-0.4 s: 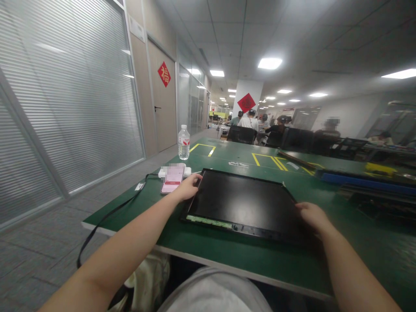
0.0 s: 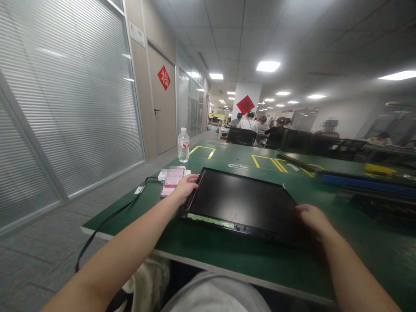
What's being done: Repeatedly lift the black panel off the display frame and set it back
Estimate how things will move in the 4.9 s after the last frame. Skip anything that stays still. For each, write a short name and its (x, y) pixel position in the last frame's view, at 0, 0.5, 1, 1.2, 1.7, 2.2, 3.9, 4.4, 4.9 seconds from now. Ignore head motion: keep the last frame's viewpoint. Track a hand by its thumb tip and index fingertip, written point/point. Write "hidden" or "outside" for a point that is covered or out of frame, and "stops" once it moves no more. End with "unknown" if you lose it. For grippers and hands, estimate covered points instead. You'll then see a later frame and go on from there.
thin black rectangular panel: (244, 199) (245, 197) (245, 199) (245, 200) (244, 198) (247, 191) hidden hidden (324, 197)
left hand: (199, 188)/(199, 178) (203, 181)/(198, 176) (204, 187)/(207, 181) (201, 188)/(207, 182) (207, 187)/(207, 178) (208, 182)/(210, 169) (209, 201)/(210, 191) (207, 202)/(210, 193) (207, 203)/(211, 195)
right hand: (300, 215)/(293, 211) (297, 215)/(292, 210) (296, 214)/(291, 210) (297, 215)/(292, 210) (297, 215)/(291, 211) (296, 206)/(295, 203) unknown

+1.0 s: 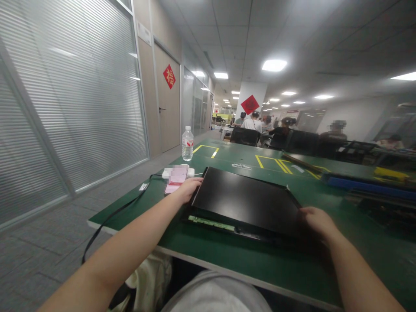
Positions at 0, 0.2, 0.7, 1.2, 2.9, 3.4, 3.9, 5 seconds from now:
thin black rectangular panel: (248, 199) (249, 200) (248, 198) (250, 191) hidden hidden (331, 200) hidden
left hand: (208, 186)/(211, 180) (205, 187)/(211, 181) (210, 186)/(211, 177) (212, 181)/(214, 168) (212, 200)/(213, 190) (211, 201)/(213, 192) stops
right hand: (301, 217)/(296, 213) (302, 217)/(296, 213) (302, 218)/(296, 214) (301, 208)/(300, 205) unknown

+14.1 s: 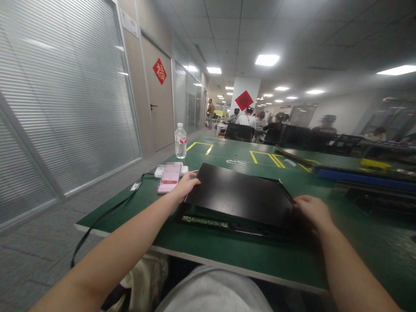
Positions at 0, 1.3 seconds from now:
left hand: (202, 182)/(199, 176) (201, 191)/(198, 185)

